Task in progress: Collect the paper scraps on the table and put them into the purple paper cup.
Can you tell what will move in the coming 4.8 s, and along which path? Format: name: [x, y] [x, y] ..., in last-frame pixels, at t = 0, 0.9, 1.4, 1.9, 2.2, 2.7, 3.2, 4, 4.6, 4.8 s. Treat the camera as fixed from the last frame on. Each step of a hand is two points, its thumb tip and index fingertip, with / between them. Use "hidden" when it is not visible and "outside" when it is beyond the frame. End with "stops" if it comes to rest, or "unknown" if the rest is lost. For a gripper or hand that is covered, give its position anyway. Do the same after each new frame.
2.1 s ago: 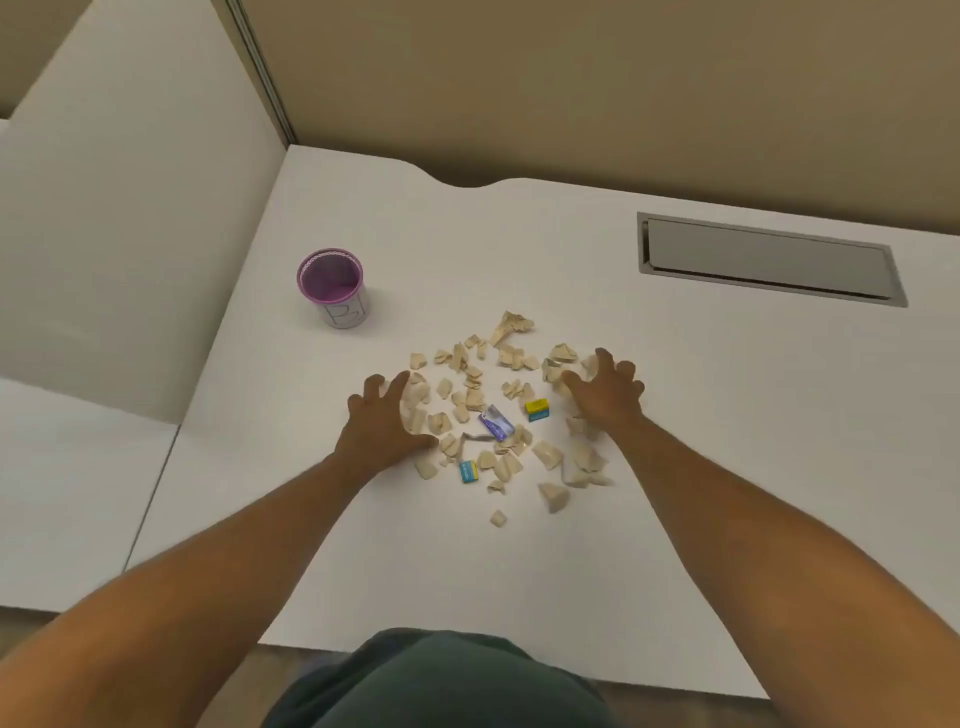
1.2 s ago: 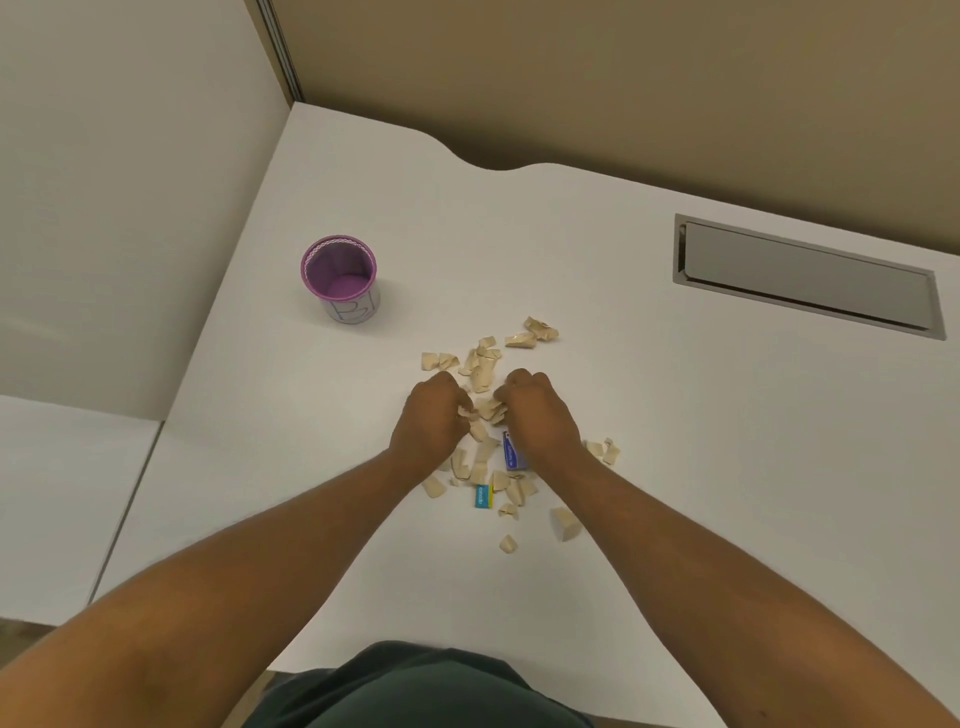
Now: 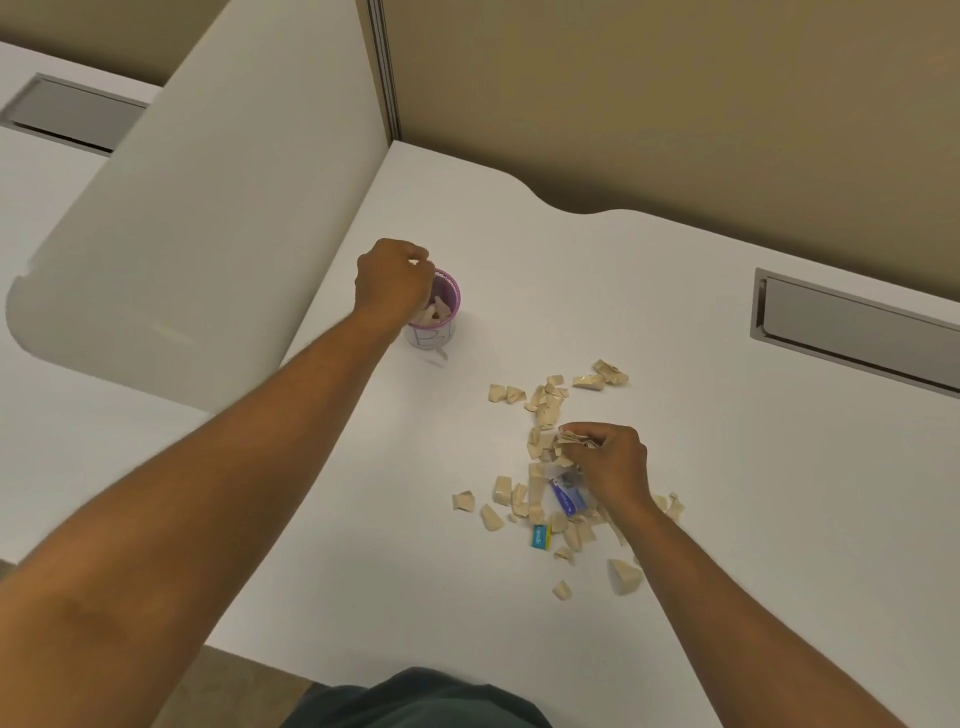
bunch of beige paper scraps: [549, 453] [510, 479] [510, 479] [510, 479] [510, 479] [510, 479] [510, 479] [510, 479] [525, 506] [519, 505]
left hand: [423, 267]/[429, 260] [455, 466]/[438, 403] [449, 482]/[436, 400] [449, 475]/[391, 384] [451, 465]/[384, 379] [454, 470]/[386, 382] [454, 472]/[388, 383] [450, 473]/[391, 382] [467, 512]/[452, 450] [464, 517]/[454, 456]
right hand: [565, 441]/[563, 430] [425, 309]/[412, 291] [453, 386]/[473, 346] [449, 391]/[446, 364] [484, 403]/[471, 391] [524, 434]/[506, 411] [460, 333]/[447, 324] [576, 370]/[582, 353] [549, 496]/[531, 480] [549, 464]/[532, 463]

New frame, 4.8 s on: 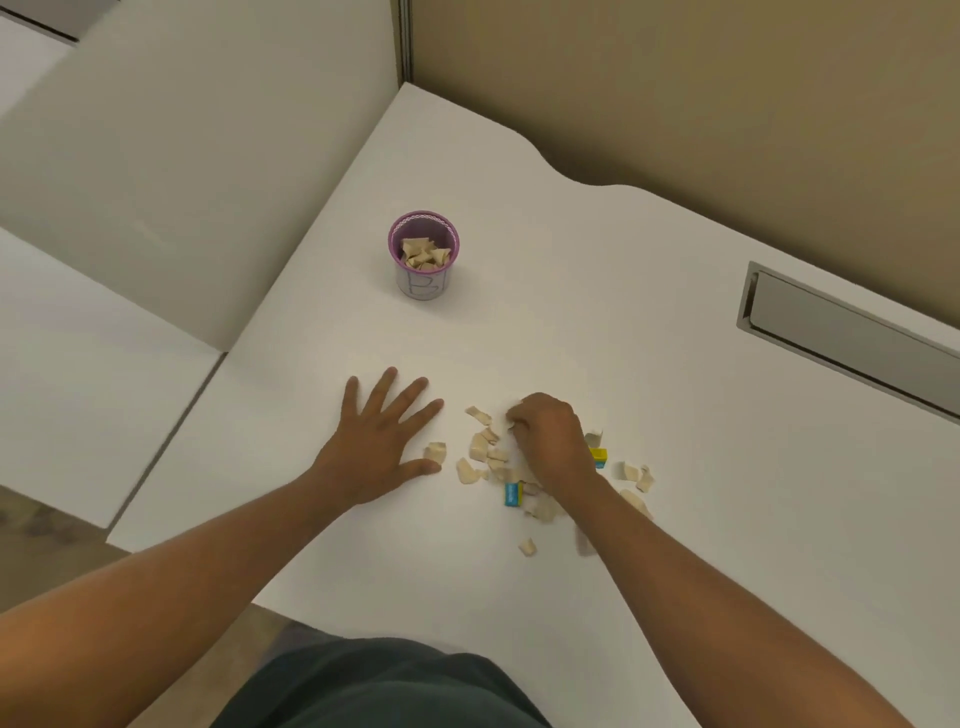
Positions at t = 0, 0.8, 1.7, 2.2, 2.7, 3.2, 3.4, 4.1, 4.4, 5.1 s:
yellow and teal wrapper: [513, 494] [513, 494] [511, 491] [514, 470] stops
bunch of beige paper scraps: [497, 453] [523, 475] [541, 479] [533, 489] [560, 487] [517, 430] [520, 426] [422, 248] [419, 255] [428, 250]
left hand: [439, 465]/[434, 407] [432, 461]/[433, 399] [501, 510]/[526, 428] [514, 484]/[527, 454] [492, 444]/[496, 427] [432, 240]/[436, 232] [448, 257]/[441, 248] [429, 407]/[438, 393] [431, 434]/[444, 400] [424, 429]/[446, 398]
right hand: [528, 424]/[512, 422] [428, 244]/[414, 232] [520, 514]/[578, 450] [560, 492]/[551, 478] [558, 467]/[565, 451] [509, 415]/[514, 399] [515, 409]/[521, 393] [437, 242]/[417, 231] [434, 259]/[422, 262] [441, 237]/[426, 225]

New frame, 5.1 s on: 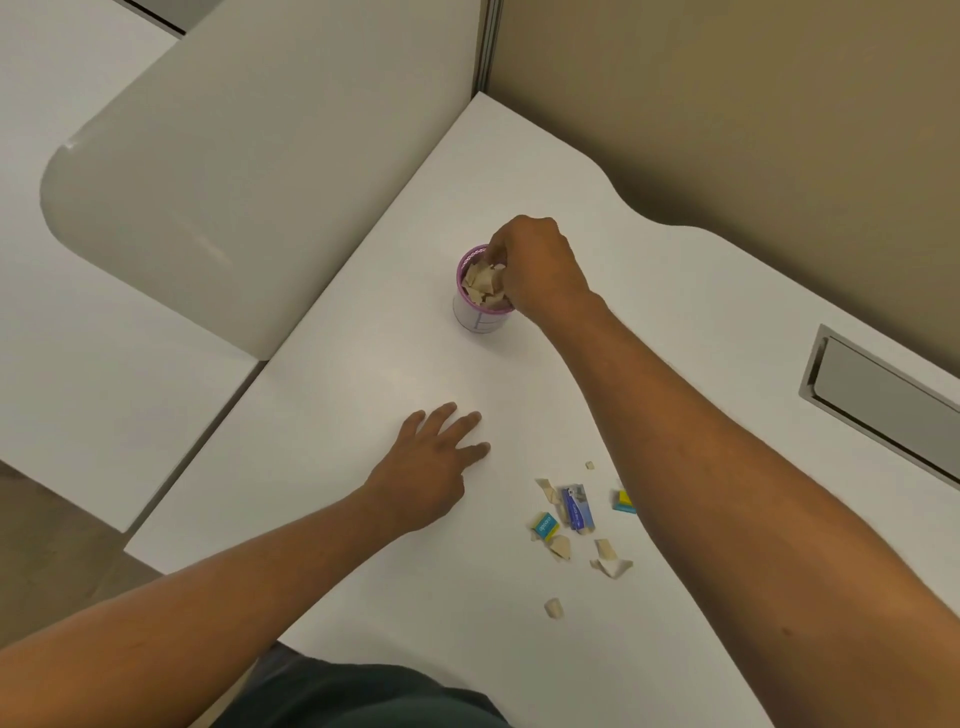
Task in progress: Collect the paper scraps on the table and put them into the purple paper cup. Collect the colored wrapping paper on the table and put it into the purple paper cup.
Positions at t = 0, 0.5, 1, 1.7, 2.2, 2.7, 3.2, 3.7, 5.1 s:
yellow and teal wrapper: [622, 501] [622, 501] [620, 496] [570, 397] [521, 302] [483, 289] stops
left hand: [461, 470]/[486, 438] [469, 477]/[486, 439] [480, 552]/[485, 427] [465, 587]/[486, 427] [458, 580]/[486, 426] [453, 575]/[483, 426] [467, 580]/[487, 424] [470, 588]/[492, 429] [461, 588]/[490, 431]
right hand: [508, 274]/[493, 258] [546, 259]/[534, 250] [634, 473]/[620, 459] [609, 549]/[595, 547] [506, 313]/[520, 293] [496, 276]/[490, 276] [686, 495]/[685, 474] [538, 562]/[590, 517] [598, 556]/[582, 541]

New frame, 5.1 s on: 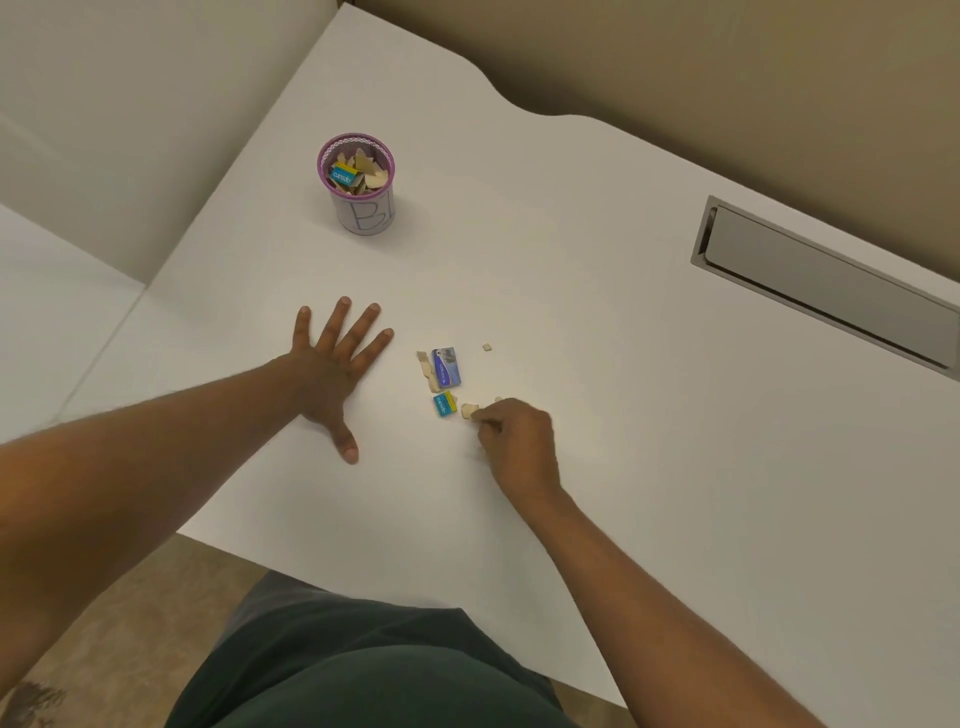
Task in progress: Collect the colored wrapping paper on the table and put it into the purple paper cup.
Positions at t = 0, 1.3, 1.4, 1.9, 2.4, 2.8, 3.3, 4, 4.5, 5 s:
blue and silver wrapper: [446, 368] [446, 368] [446, 368] [451, 353] [460, 335] stops
right hand: [495, 422]/[481, 413] [452, 168]/[438, 159] [482, 246]/[470, 241] [453, 355]/[447, 342] [465, 386]/[434, 364] [534, 382]/[509, 347] [520, 369]/[498, 331] [492, 431]/[487, 400] [460, 428]/[480, 386] [482, 418]/[472, 415]

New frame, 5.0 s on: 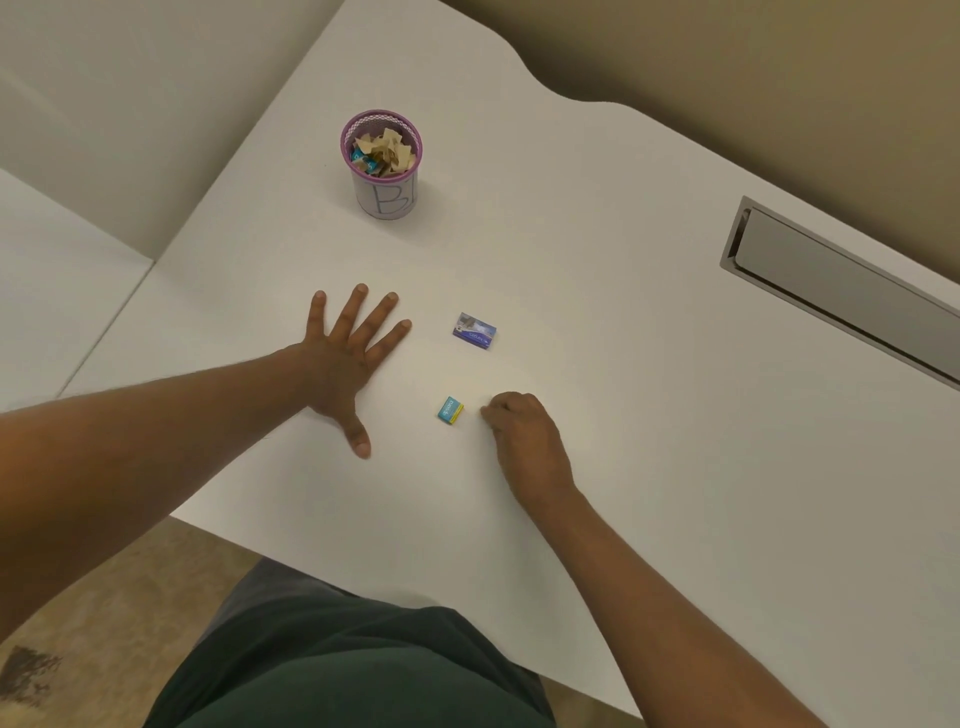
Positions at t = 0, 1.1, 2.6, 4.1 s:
yellow and teal wrapper: [450, 410] [450, 410] [450, 410] [372, 162]
blue and silver wrapper: [474, 330] [474, 330] hidden [456, 292]
left hand: [372, 457]/[400, 312] [373, 450]/[395, 312] [375, 453]/[397, 312] [373, 173]/[371, 151]
right hand: [499, 418]/[488, 414] [388, 148]/[383, 159] [424, 220]/[409, 207] [443, 300]/[448, 277]

